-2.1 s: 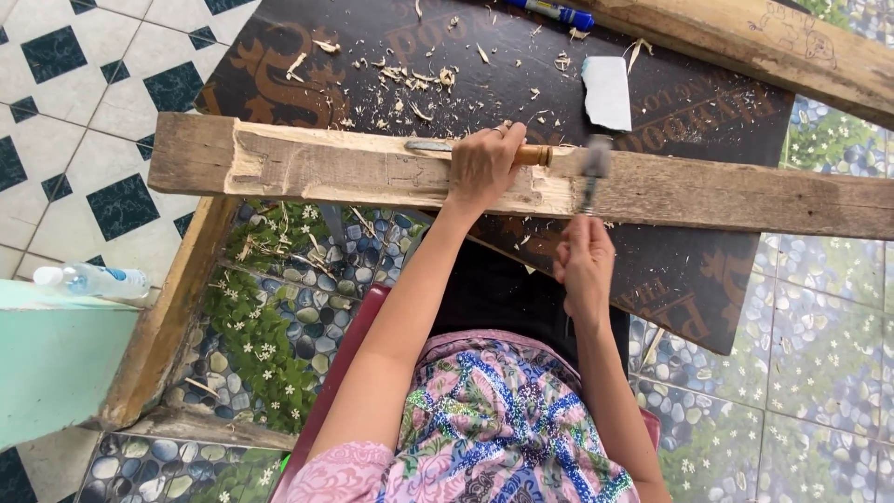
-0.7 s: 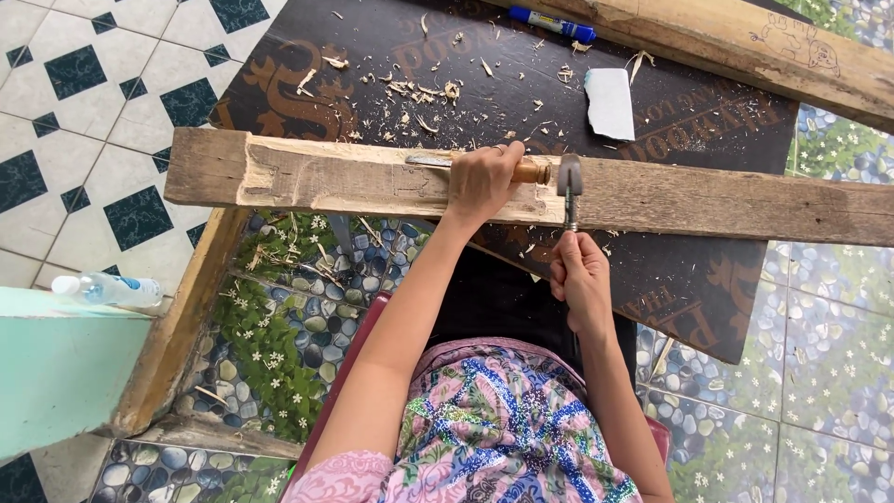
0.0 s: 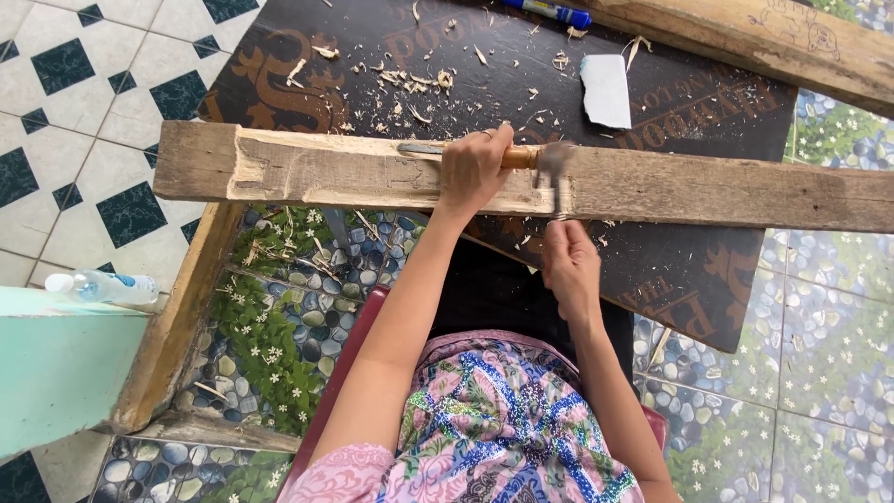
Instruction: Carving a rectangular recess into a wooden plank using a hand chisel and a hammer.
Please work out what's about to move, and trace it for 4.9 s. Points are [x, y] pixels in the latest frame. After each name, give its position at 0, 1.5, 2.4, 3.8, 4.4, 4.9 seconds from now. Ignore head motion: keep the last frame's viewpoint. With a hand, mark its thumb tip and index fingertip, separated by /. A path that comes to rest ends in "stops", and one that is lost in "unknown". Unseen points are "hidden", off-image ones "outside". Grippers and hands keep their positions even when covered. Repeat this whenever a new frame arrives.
wood-handled chisel: [471, 154] [464, 152] [462, 149] [554, 198] [427, 158] [435, 164]
claw hammer: [562, 214] [574, 214] [625, 220] [620, 218] [621, 217] [631, 222]
left hand: [512, 161]/[503, 154] [507, 159]/[497, 156] [512, 154]/[494, 156] [610, 218]/[591, 202] [478, 153]/[467, 144] [495, 157]/[473, 156]
right hand: [559, 223]/[549, 241] [569, 224]/[553, 239] [624, 234]/[621, 249] [611, 230]/[620, 238] [613, 232]/[622, 235] [622, 237]/[624, 238]

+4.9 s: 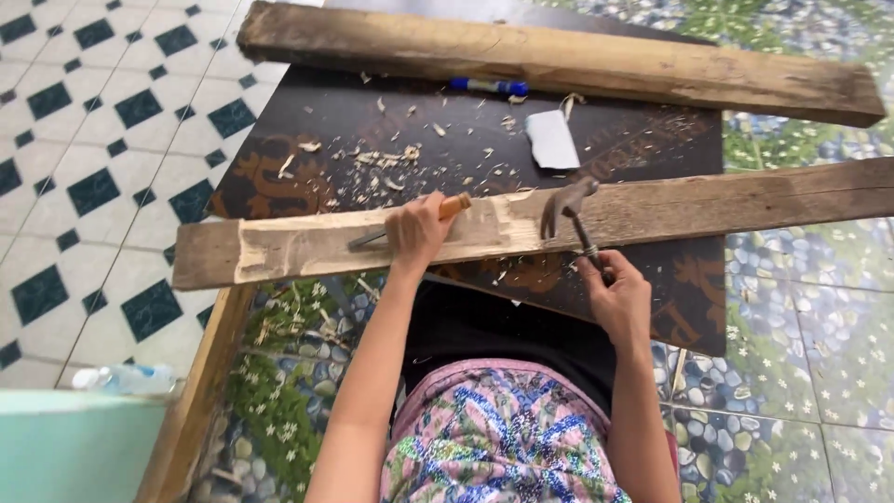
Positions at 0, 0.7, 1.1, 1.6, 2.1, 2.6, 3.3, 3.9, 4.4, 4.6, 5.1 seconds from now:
wood-handled chisel: [411, 224] [501, 232] [503, 218] [492, 216] [492, 217] stops
claw hammer: [588, 246] [645, 259] [635, 259] [625, 257] [578, 254] [594, 255] [579, 257] [592, 258] [602, 255] [575, 259] [572, 257]
left hand: [462, 210]/[443, 212] [567, 248]/[539, 223] [555, 230]/[555, 196] [545, 225]/[532, 202] [528, 220]/[521, 211] stops
right hand: [582, 260]/[586, 261] [633, 258]/[628, 271] [628, 267]/[622, 275] [620, 267]/[614, 275] [578, 258]/[566, 269] [587, 260]/[574, 272] [576, 261]/[567, 278] [586, 263]/[575, 277] [599, 259]/[586, 274] [569, 263]/[562, 279] [569, 264]/[559, 279]

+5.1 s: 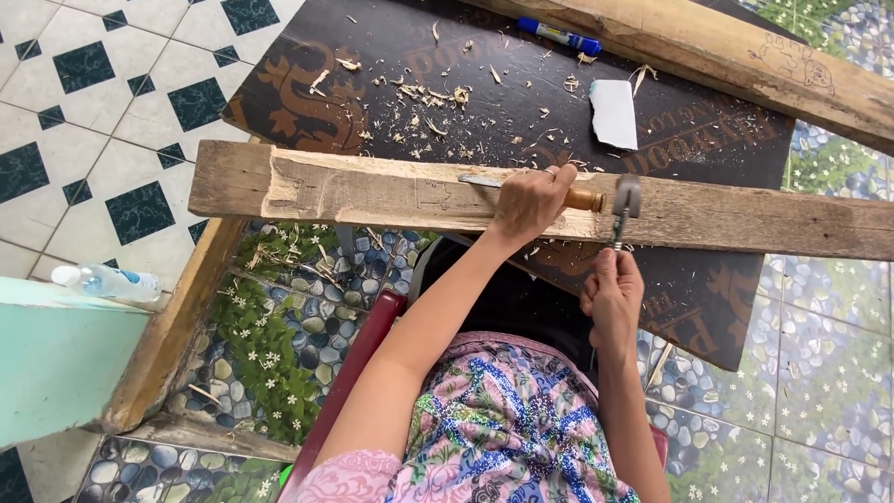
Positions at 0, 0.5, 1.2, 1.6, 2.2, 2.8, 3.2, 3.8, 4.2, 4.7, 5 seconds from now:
wood-handled chisel: [532, 190] [531, 187] [523, 186] [528, 191] [522, 184] [516, 182] [529, 189] stops
claw hammer: [617, 243] [638, 246] [612, 244] [618, 243] [599, 244] [592, 243] [609, 254] [622, 257] [612, 255] [604, 252] [600, 250]
left hand: [569, 191]/[564, 188] [567, 189]/[561, 184] [565, 189]/[555, 183] [563, 199]/[557, 191] [561, 184]/[553, 183] [555, 178]/[548, 180] [564, 192]/[561, 189] [560, 195]/[556, 188] [562, 189]/[555, 185] stops
right hand: [612, 251]/[597, 263] [631, 251]/[612, 263] [607, 251]/[594, 265] [614, 250]/[599, 263] [593, 250]/[581, 263] [585, 249]/[576, 261] [612, 262]/[591, 275] [624, 266]/[599, 284] [611, 260]/[587, 276] [600, 261]/[580, 273] [599, 259]/[587, 273]

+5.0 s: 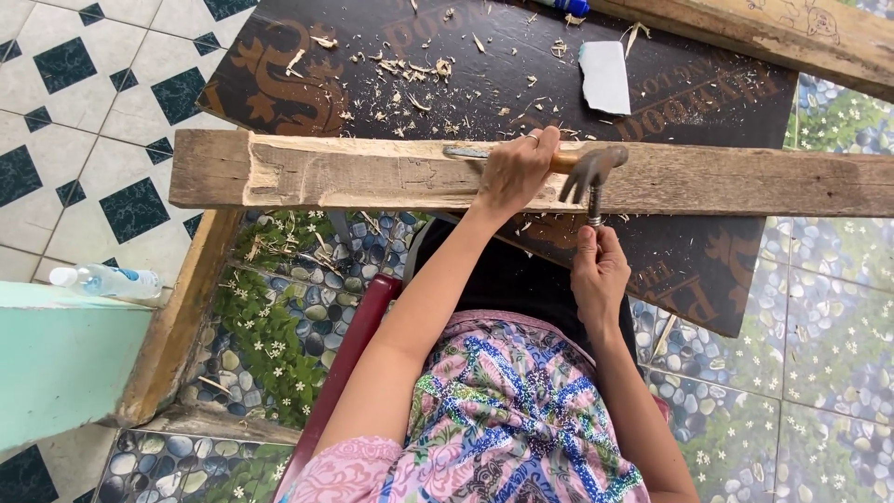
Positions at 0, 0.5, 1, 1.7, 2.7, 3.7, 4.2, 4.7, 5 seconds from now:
wood-handled chisel: [515, 158] [515, 158] [513, 156] [511, 154] [507, 151] [501, 149] [497, 152] [493, 148] [490, 148]
claw hammer: [594, 221] [609, 220] [598, 210] [591, 215] [590, 206] [594, 203] [600, 205] [578, 194] [576, 194]
left hand: [555, 156]/[549, 156] [552, 148]/[546, 154] [552, 144]/[542, 152] [551, 140]/[540, 147] [546, 141]/[537, 143] [543, 155]/[532, 142] [537, 157]/[528, 146] [533, 150]/[520, 143] [525, 152]/[517, 144]
right hand: [593, 230]/[582, 245] [605, 228]/[591, 242] [594, 217]/[578, 236] [585, 217]/[570, 228] [586, 209]/[573, 233] [587, 204]/[568, 225] [602, 208]/[581, 229] [580, 196]/[565, 226] [577, 196]/[561, 225]

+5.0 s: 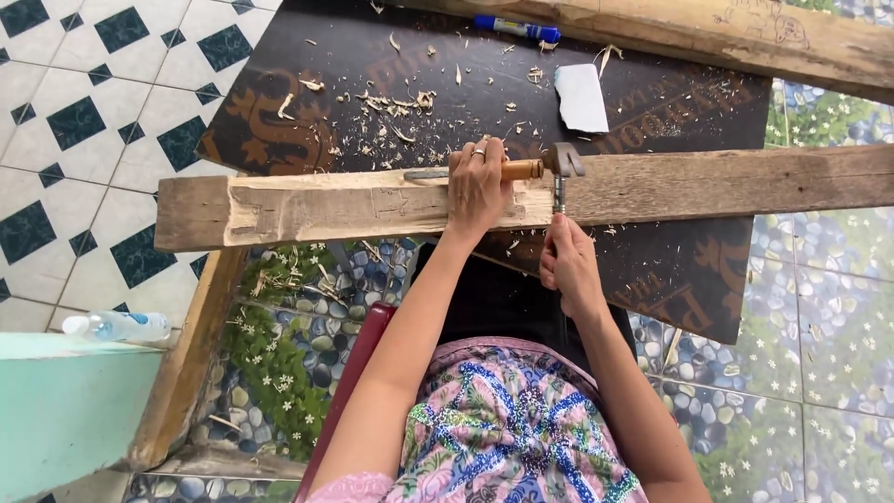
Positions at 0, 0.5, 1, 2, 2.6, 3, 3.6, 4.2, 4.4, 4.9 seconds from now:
wood-handled chisel: [475, 172] [470, 169] [464, 167] [455, 163] [447, 160] [421, 145] [324, 145] [324, 175] [321, 169] [325, 119]
claw hammer: [559, 211] [549, 212] [585, 209] [544, 205] [536, 199] [606, 199] [609, 217] [613, 220] [619, 220] [611, 222]
left hand: [509, 173]/[500, 167] [505, 169]/[499, 165] [495, 159]/[489, 163] [485, 163]/[480, 160] [482, 162]/[476, 155] [466, 116]/[441, 138] [381, 135]/[360, 137] [364, 171]/[354, 168] [361, 165]/[354, 164] [379, 117]/[356, 89]
right hand: [559, 213]/[546, 242] [545, 215]/[536, 243] [580, 214]/[560, 233] [538, 211]/[527, 226] [536, 197]/[530, 229] [612, 196]/[594, 226] [614, 217]/[595, 244] [616, 219]/[596, 247] [622, 221]/[601, 248] [609, 226]/[599, 256]

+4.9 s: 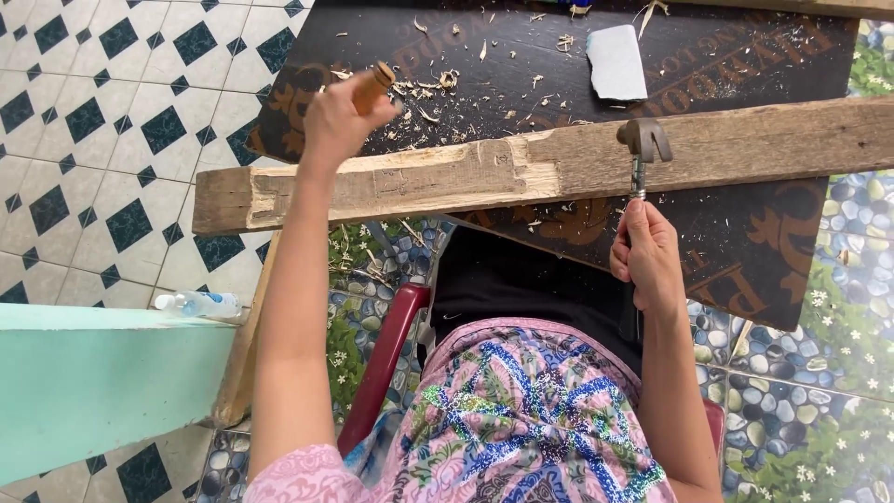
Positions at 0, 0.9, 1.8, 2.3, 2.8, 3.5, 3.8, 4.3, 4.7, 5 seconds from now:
wood-handled chisel: [349, 112] [360, 159] [456, 133] [573, 151] [528, 141] [530, 138] [521, 143] [525, 137] [520, 137] [517, 137]
claw hammer: [637, 197] [622, 124] [718, 138] [717, 139] [710, 135] [732, 133] [685, 170] [668, 199] [626, 194] [630, 196]
wooden plank with carved recess: [563, 162] [568, 167] [644, 169] [646, 167] [636, 165] stops
left hand: [399, 105]/[378, 80] [404, 163]/[397, 153] [516, 131]/[496, 125] [641, 168]/[624, 133] [587, 149]/[587, 115] [585, 146]/[588, 110] [573, 159]/[567, 130] [566, 138]/[552, 137] [561, 137]/[548, 135] [562, 135]/[543, 140]
right hand: [634, 201]/[625, 234] [611, 130]/[622, 134] [699, 137]/[716, 152] [702, 135]/[716, 146] [698, 136]/[714, 131] [719, 128]/[716, 156] [674, 173]/[666, 197] [674, 204]/[642, 225] [621, 197]/[605, 215] [617, 200]/[608, 217]

